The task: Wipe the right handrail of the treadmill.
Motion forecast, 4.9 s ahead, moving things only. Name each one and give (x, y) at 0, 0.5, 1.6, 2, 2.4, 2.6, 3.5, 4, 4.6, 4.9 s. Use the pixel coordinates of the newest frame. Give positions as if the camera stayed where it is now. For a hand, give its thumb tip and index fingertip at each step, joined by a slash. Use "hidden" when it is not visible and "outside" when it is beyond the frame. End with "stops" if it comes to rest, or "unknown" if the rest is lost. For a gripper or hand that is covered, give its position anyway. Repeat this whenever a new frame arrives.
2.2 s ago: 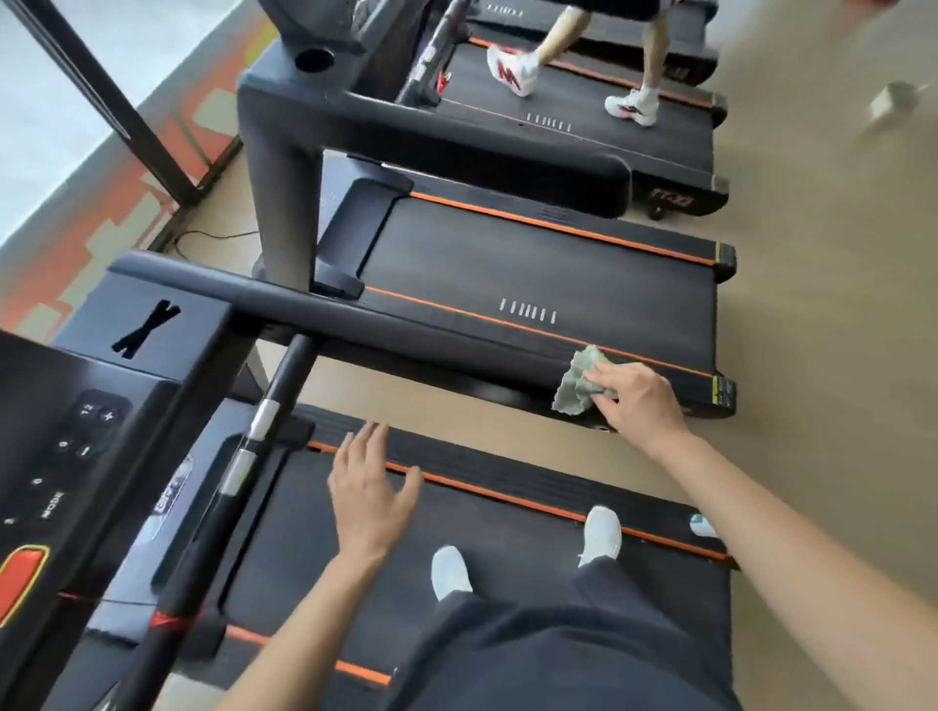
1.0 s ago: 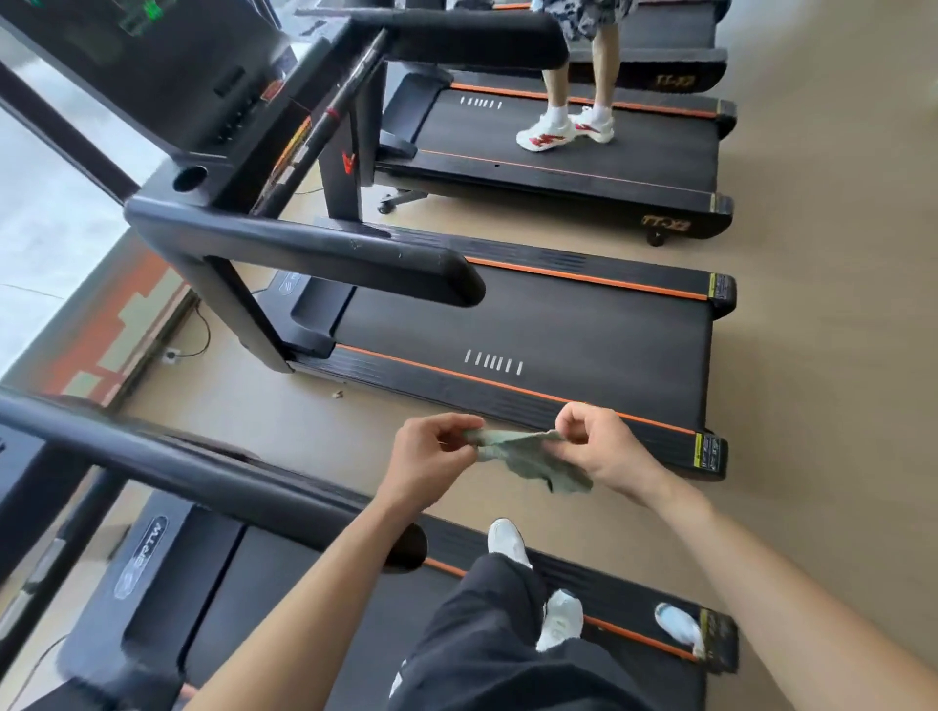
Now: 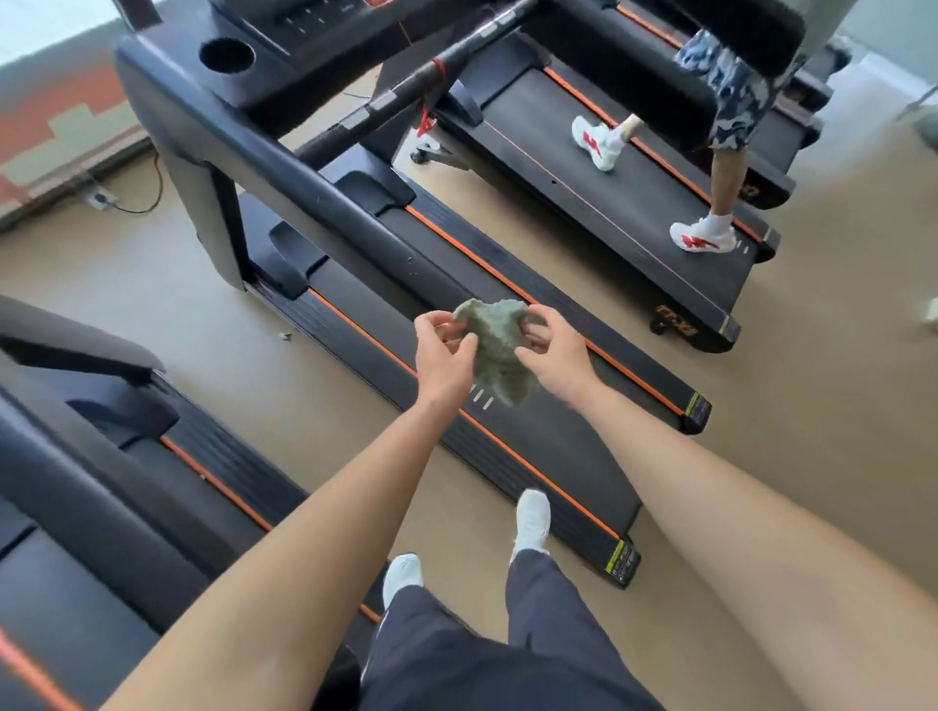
green cleaning cloth: (497, 346) (496, 335) (419, 270) (372, 231) (327, 190) (314, 179) (195, 73) (201, 36) (192, 45) (198, 25)
left hand: (468, 336)/(454, 324) (501, 342)/(471, 314) (405, 255)/(364, 251) (360, 219)/(321, 219) (319, 174)/(279, 182) (308, 159)/(266, 176) (184, 57)/(134, 53) (207, 69)/(185, 50) (182, 48)/(145, 29) (208, 40)/(174, 26)
right hand: (517, 354)/(526, 318) (519, 350)/(500, 315) (423, 263)/(391, 232) (379, 225)/(343, 197) (332, 181)/(291, 157) (319, 168)/(278, 147) (192, 53)/(153, 34) (240, 28)/(212, 12) (199, 43)/(161, 4) (228, 40)/(190, 9)

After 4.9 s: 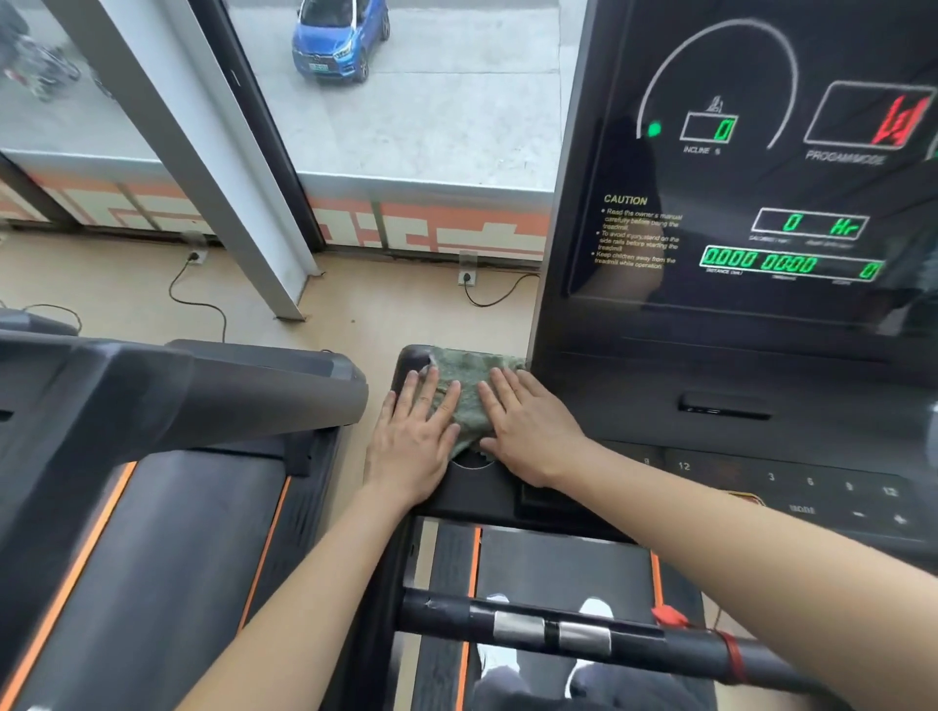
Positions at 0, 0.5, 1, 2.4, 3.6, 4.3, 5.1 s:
green cleaning cloth: (469, 396) (473, 467) (454, 482) (438, 473) (489, 418) (430, 465) (453, 452)
left hand: (456, 422)/(452, 378) (462, 513)/(456, 460) (397, 563)/(344, 517) stops
right hand: (478, 431)/(482, 374) (486, 547)/(495, 480) (428, 569)/(412, 513) (442, 533)/(412, 486) (485, 478)/(484, 423) (416, 520)/(428, 450) (440, 480)/(447, 424)

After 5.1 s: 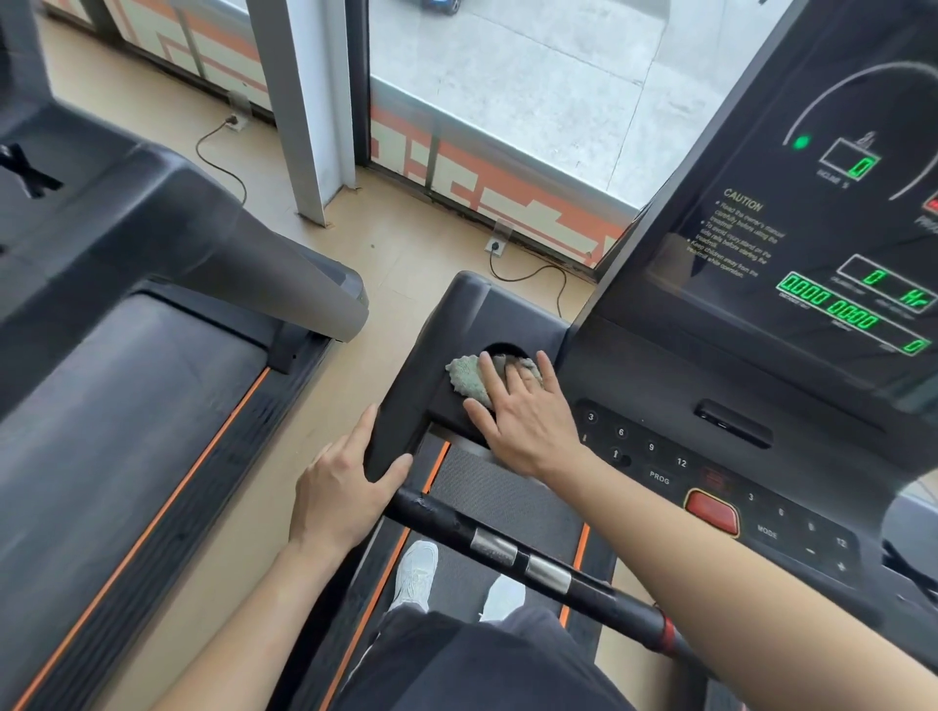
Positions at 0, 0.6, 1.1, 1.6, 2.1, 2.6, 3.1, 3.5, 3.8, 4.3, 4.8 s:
green cleaning cloth: (487, 377) (500, 408) (441, 383) (448, 383) (446, 374) (438, 373) (440, 394) (415, 395) (381, 455) (342, 535) (257, 704)
left hand: (404, 453)/(369, 402) (404, 455)/(368, 404) (400, 460)/(369, 407) (400, 459)/(371, 409) (443, 414)/(437, 381) (420, 415)/(414, 407) (410, 410)/(384, 440) (427, 426)/(398, 391) (397, 475)/(362, 441) (354, 565)/(295, 533) outside
right hand: (471, 395)/(487, 351) (484, 452)/(487, 398) (427, 433)/(409, 386) (442, 417)/(432, 366) (461, 399)/(451, 382) (469, 394)/(466, 387) (452, 394)/(458, 394) (433, 436)/(403, 389) (400, 485)/(368, 436) (363, 571)/(327, 504) (319, 689)/(257, 646)

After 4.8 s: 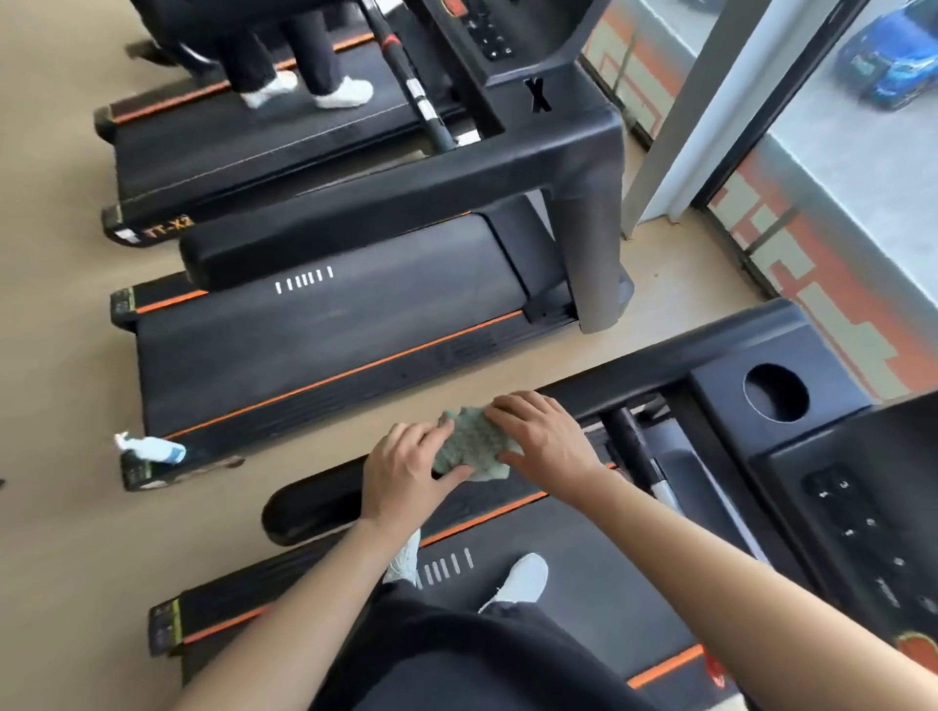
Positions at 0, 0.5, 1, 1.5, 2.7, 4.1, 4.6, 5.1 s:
green cleaning cloth: (472, 443) (378, 478) (298, 515) (274, 532) (421, 460) (679, 355) (681, 351) (665, 351)
left hand: (466, 471)/(445, 425) (372, 503)/(347, 467) (289, 539)/(264, 501) (266, 547)/(260, 516) (407, 490)/(389, 452) (666, 370)/(652, 344) (669, 351)/(654, 350) (623, 346)/(613, 372)
right hand: (502, 471)/(493, 413) (416, 501)/(403, 450) (334, 528)/(315, 480) (268, 533)/(261, 494) (453, 479)/(448, 437) (684, 376)/(698, 346) (688, 338)/(688, 333) (626, 342)/(659, 358)

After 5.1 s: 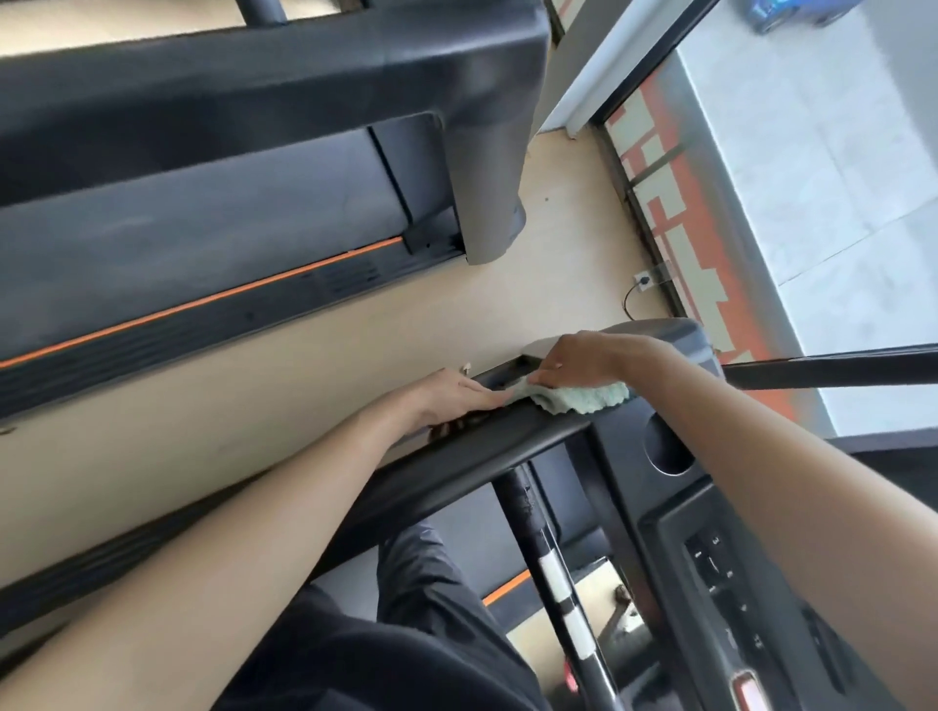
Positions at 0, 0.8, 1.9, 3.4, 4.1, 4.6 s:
green cleaning cloth: (569, 394) (487, 431) (233, 555) (190, 580) (454, 451) (513, 425)
left hand: (524, 397)/(507, 408) (438, 433)/(429, 439) (140, 608)/(180, 558) (147, 637)/(159, 562) (431, 488)/(418, 455) (504, 466)/(482, 429)
right hand: (526, 378)/(559, 391) (434, 422)/(456, 431) (209, 575)/(216, 537) (165, 623)/(205, 535) (451, 471)/(458, 417) (518, 453)/(525, 386)

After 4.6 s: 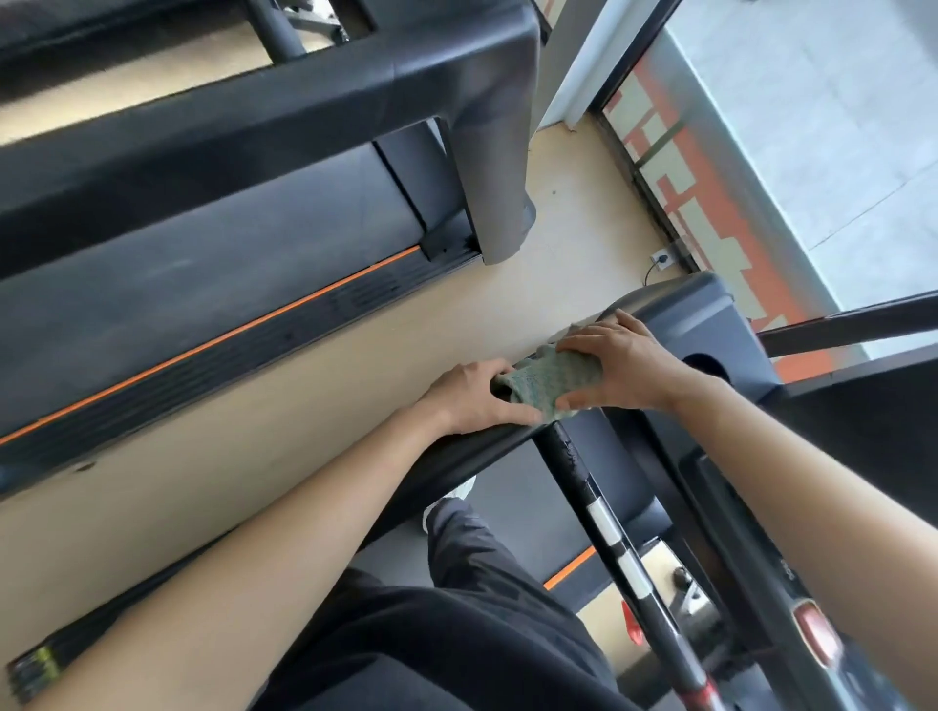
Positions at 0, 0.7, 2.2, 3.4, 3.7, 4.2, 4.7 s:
green cleaning cloth: (548, 381) (422, 469) (504, 452) (213, 634) (162, 658) (216, 634) (387, 520)
left hand: (545, 416)/(520, 391) (397, 534)/(389, 472) (500, 478)/(541, 421) (181, 683)/(227, 607) outside/(162, 639) (189, 677)/(236, 601) (370, 551)/(405, 475)
right hand: (556, 403)/(555, 348) (419, 514)/(457, 445) (507, 468)/(526, 444) (204, 665)/(275, 598) (149, 691)/(226, 621) (229, 647)/(289, 588) (391, 537)/(436, 498)

